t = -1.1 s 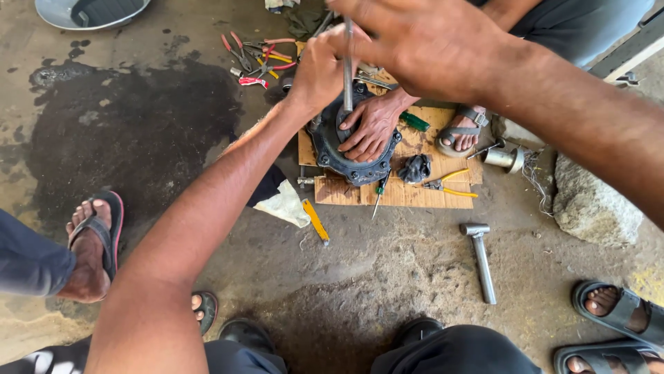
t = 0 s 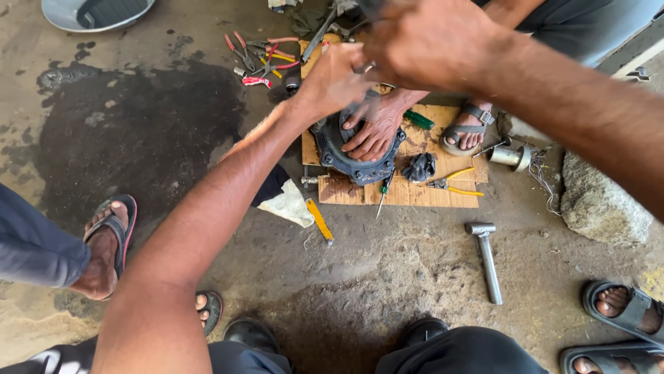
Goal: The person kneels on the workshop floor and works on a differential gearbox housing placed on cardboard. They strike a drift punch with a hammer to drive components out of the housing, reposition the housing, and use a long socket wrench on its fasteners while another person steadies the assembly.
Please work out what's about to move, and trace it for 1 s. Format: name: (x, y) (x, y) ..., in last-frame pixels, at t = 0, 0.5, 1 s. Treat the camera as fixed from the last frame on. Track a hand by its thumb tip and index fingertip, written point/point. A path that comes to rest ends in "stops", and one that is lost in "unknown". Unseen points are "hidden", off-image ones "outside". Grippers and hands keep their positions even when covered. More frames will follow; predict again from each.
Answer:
long metal T-handle socket wrench: (365, 64) (354, 45) (368, 53)
left hand: (375, 74)/(376, 74) (379, 57)/(378, 60) (383, 61)/(374, 67)
right hand: (370, 70)/(394, 54) (376, 50)/(406, 44) (389, 49)/(366, 30)

